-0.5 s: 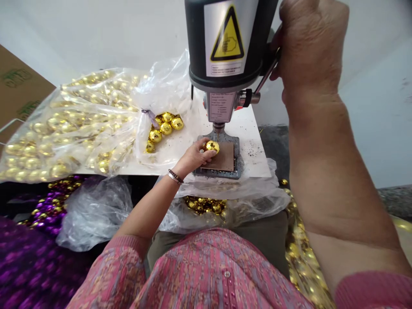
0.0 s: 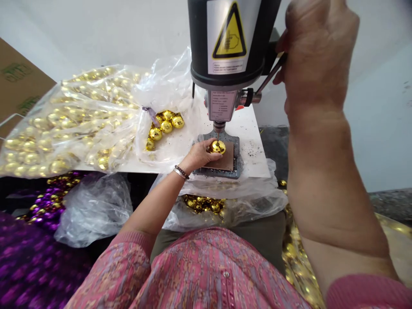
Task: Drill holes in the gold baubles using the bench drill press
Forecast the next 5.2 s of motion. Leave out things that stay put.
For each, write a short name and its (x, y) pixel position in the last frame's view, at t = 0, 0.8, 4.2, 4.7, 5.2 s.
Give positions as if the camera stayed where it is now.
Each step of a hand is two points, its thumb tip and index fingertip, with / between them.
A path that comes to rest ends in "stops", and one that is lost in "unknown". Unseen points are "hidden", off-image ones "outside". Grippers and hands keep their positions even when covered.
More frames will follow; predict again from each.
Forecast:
drill press feed lever with red knob: (277, 67) (271, 118) (282, 55) stops
gold bauble: hidden hidden hidden (203, 174) (212, 147)
right hand: outside/(292, 25) (263, 120)/(262, 124) unknown

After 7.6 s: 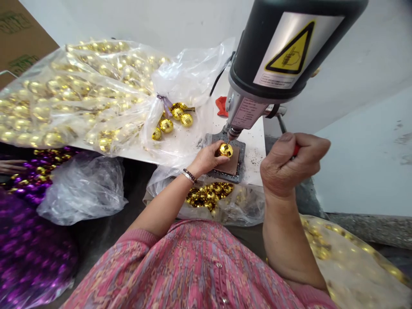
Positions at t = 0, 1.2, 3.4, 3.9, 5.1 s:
drill press feed lever with red knob: (286, 134) (314, 103) (300, 88) (305, 108) (306, 100)
gold bauble: hidden (178, 115) (223, 150) stops
left hand: (226, 159)/(227, 144) (187, 122)/(185, 120) (220, 158)/(223, 145) (223, 160)/(226, 148) (221, 162)/(227, 148)
right hand: (282, 137)/(281, 140) (349, 65)/(323, 99) (368, 10)/(345, 35) (336, 76)/(329, 104) (338, 64)/(327, 90)

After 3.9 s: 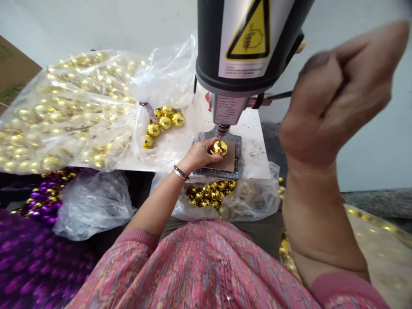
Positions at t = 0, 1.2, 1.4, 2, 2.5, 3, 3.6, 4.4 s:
drill press feed lever with red knob: (290, 94) (293, 83) (297, 77) (299, 79) (297, 63) (286, 69) (285, 70) (285, 116)
gold bauble: (220, 149) (220, 149) (220, 164) hidden hidden hidden hidden hidden
gold bauble: (178, 120) (178, 120) (178, 120) (179, 119) (199, 152) (210, 150) (218, 148) (220, 148)
left hand: (219, 158)/(221, 145) (218, 161)/(222, 145) (210, 174)/(222, 154) (183, 127)/(182, 117) (200, 162)/(198, 146) (210, 157)/(207, 144) (216, 155)/(218, 142) (219, 156)/(221, 142)
right hand: (318, 52)/(315, 87) (322, 35)/(314, 68) (316, 22)/(320, 43) (326, 32)/(312, 69) outside/(323, 23) outside/(329, 0) outside/(338, 1) (280, 114)/(276, 118)

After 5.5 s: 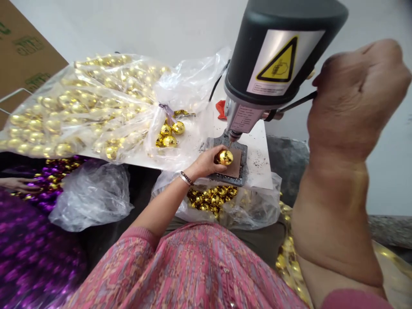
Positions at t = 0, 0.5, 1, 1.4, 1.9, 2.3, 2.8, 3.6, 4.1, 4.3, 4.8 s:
drill press feed lever with red knob: (305, 99) (304, 102) (304, 106) (304, 86) (303, 87) (306, 104) (291, 134) (285, 139) (308, 105) (307, 108) (307, 104)
gold bauble: (169, 142) (167, 134) (190, 141) (217, 149) (227, 154) (227, 154) (228, 154) (228, 154) (223, 170) (217, 191) hidden
gold bauble: (178, 128) (178, 128) (178, 128) (178, 128) (178, 128) (178, 128) (178, 128) (178, 128) (178, 128) (179, 127) (196, 136)
left hand: (223, 168)/(230, 154) (169, 137)/(172, 136) unknown

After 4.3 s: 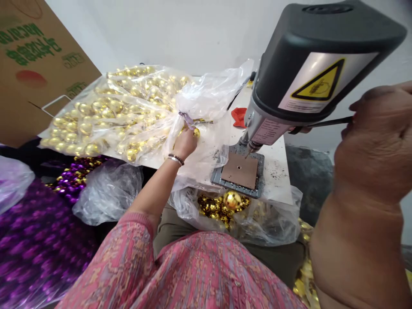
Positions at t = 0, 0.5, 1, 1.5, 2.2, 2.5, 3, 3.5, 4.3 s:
drill press feed lever with red knob: (339, 121) (340, 117) (335, 98) (336, 97) (345, 129) (329, 146) (318, 153) (305, 158) (337, 117)
gold bauble: (194, 133) (211, 143) (232, 158) (239, 162) (242, 162) (241, 162) (242, 162) (242, 163) hidden
left hand: (195, 139)/(197, 130) (214, 145)/(214, 143) (235, 164)/(235, 154) (236, 170)/(239, 155) (238, 172)/(242, 155) (237, 171)/(242, 154) (239, 172)/(242, 155) (239, 173)/(243, 156) (184, 138)/(185, 126)
right hand: (375, 91)/(355, 112) (381, 78)/(377, 101) (402, 30)/(385, 62) (405, 25)/(391, 55) (347, 117)/(356, 128) (321, 144)/(319, 146) (313, 156)/(308, 153) (301, 166)/(297, 165) (372, 80)/(366, 104)

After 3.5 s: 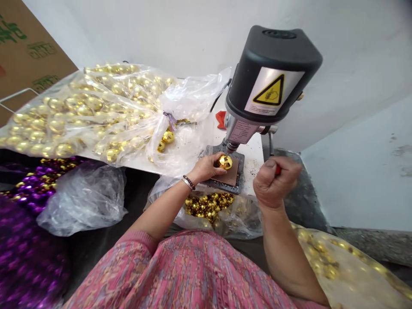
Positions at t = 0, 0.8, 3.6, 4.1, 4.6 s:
drill press feed lever with red knob: (273, 154) (296, 120) hidden hidden (293, 107)
gold bauble: (168, 136) hidden (167, 142) (180, 144) (201, 155)
left hand: (223, 171)/(227, 156) (170, 139)/(172, 127) (168, 146)/(162, 141) (177, 135)/(183, 143) (207, 151)/(202, 150)
right hand: (270, 162)/(268, 161) (316, 93)/(314, 110) unknown

